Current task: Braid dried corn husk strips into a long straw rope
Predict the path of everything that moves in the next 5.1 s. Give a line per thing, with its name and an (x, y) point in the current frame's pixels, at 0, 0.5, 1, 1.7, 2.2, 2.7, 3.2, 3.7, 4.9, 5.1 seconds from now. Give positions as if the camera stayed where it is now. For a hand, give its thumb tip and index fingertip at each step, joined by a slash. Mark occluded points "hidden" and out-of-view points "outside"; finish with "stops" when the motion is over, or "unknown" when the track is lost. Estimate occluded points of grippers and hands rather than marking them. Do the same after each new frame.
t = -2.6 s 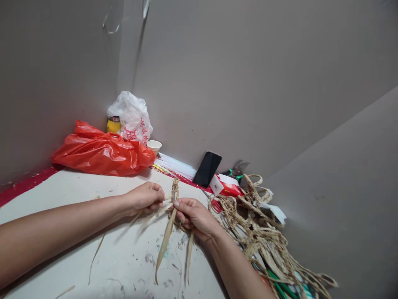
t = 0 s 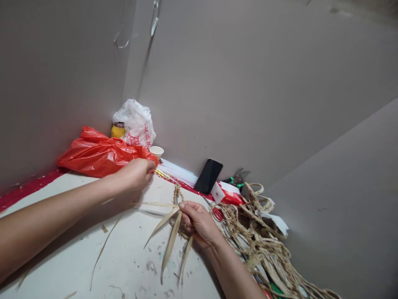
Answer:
braided corn husk rope with loose ends: (178, 209) (176, 211) (175, 214) (173, 215) (172, 216) (171, 217) (171, 217) (171, 212) (171, 216) (171, 217)
left hand: (150, 179)/(156, 179) (173, 208)/(171, 217) (164, 187)/(166, 187) (174, 221)/(172, 223) (168, 217)/(167, 226) (166, 216)/(164, 225) (166, 217)/(168, 225) (170, 208)/(174, 211) (173, 209)/(169, 218) (171, 214)/(164, 218)
right hand: (180, 202)/(187, 216) (175, 206)/(181, 221) (175, 207)/(182, 222) (171, 211)/(177, 226) (170, 213)/(171, 227) (166, 218)/(170, 233) (166, 214)/(171, 230) (170, 208)/(171, 222) (169, 210)/(172, 225) (168, 214)/(175, 229)

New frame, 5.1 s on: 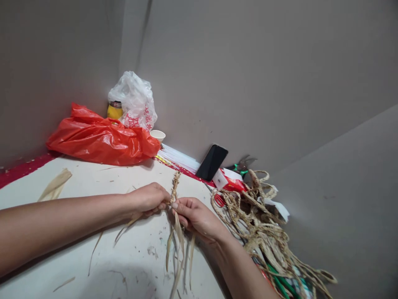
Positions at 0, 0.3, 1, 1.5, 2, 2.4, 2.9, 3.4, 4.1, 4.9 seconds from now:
left hand: (173, 201)/(166, 206) (174, 205)/(166, 206) (173, 206)/(169, 205) (174, 205)/(169, 205) (173, 205)/(171, 205) (172, 204)/(172, 206) (177, 202)/(173, 206) (175, 202)/(171, 210) (177, 202)/(174, 206) (173, 208)/(175, 212)
right hand: (170, 202)/(177, 216) (171, 206)/(180, 220) (175, 216)/(183, 221) (178, 227)/(183, 235) (180, 214)/(184, 210) (171, 206)/(176, 216) (173, 205)/(180, 207) (172, 205)/(180, 207) (177, 210)/(180, 212) (168, 214)/(173, 236)

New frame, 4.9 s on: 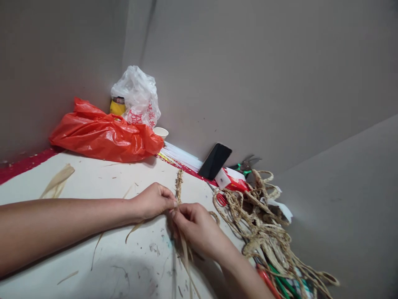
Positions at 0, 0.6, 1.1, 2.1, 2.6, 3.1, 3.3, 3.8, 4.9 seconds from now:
braided corn husk rope with loose ends: (177, 207) (178, 206) (174, 199) (177, 209) stops
left hand: (176, 206)/(178, 210) (182, 205)/(178, 205) (176, 205)/(175, 203) (174, 215)/(169, 221) (185, 224)/(181, 231) (176, 210)/(176, 222) (177, 212)/(173, 219) (177, 213)/(172, 217) (185, 214)/(176, 215)
right hand: (171, 212)/(176, 233) (175, 216)/(181, 236) (171, 192)/(171, 208) (175, 207)/(182, 224) (179, 211)/(181, 220) (179, 210)/(180, 223) (177, 213)/(176, 226) (183, 215)/(186, 231) (180, 206)/(176, 218)

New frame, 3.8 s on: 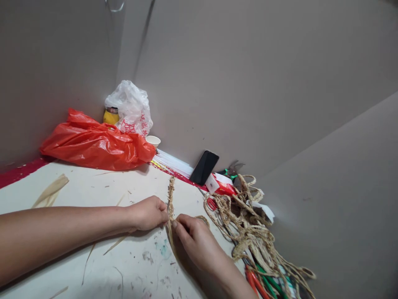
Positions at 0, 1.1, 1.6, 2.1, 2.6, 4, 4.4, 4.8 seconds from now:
thin corn husk strip: (95, 243) (95, 243) (95, 243) (95, 243) (104, 224) (131, 227) (157, 224) (110, 230)
left hand: (169, 219)/(165, 224) (176, 220)/(168, 221) (168, 219)/(165, 227) (156, 244)/(167, 239) (140, 189)/(135, 188) (171, 209)/(168, 213) (174, 221)/(170, 228) (169, 221)/(169, 228)
right hand: (175, 222)/(178, 236) (171, 212)/(169, 224) (171, 216)/(178, 233) (169, 217)/(177, 235) (170, 217)/(171, 230) (173, 214)/(171, 225) (171, 216)/(175, 228) (169, 217)/(169, 228)

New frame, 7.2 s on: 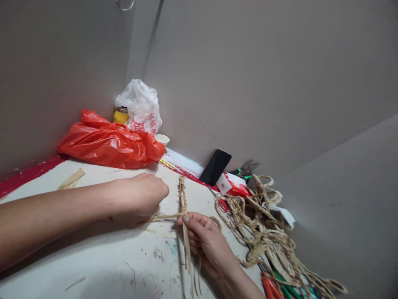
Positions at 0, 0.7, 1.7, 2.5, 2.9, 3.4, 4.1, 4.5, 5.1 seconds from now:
left hand: (155, 211)/(155, 211) (175, 220)/(175, 219) (181, 209)/(187, 205) (190, 213)/(181, 220) (188, 214)/(176, 216) (182, 217)/(176, 226) (182, 221)/(178, 230) (187, 219)/(183, 224) (184, 222)/(179, 229)
right hand: (183, 214)/(180, 223) (182, 213)/(185, 226) (186, 212)/(185, 223) (184, 213)/(184, 225) (182, 214)/(183, 228) (183, 219)/(178, 231) (175, 225)/(171, 242) (185, 239)/(195, 267) (182, 214)/(188, 233)

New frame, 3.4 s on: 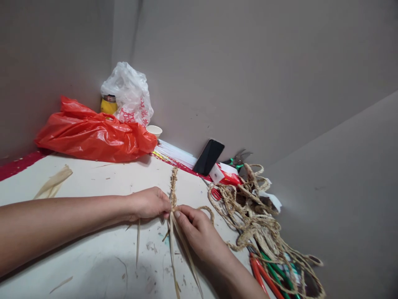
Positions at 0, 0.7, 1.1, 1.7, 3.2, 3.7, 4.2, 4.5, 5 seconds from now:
wide corn husk strip: (53, 184) (53, 184) (53, 184) (53, 184) (53, 184) outside (162, 255) (146, 248) (152, 250)
left hand: (174, 210)/(168, 218) (173, 214)/(169, 222) (178, 211)/(174, 217) (176, 214)/(171, 222) (148, 234)/(140, 242) (71, 188)/(52, 189) (178, 222)/(170, 215) (168, 219)/(166, 208) (170, 216)/(172, 219)
right hand: (175, 211)/(170, 223) (166, 218)/(163, 235) (175, 232)/(186, 259) (174, 207)/(180, 225) (172, 213)/(176, 222) (170, 214)/(174, 223) (175, 207)/(177, 222) (173, 209)/(175, 221) (170, 207)/(172, 221)

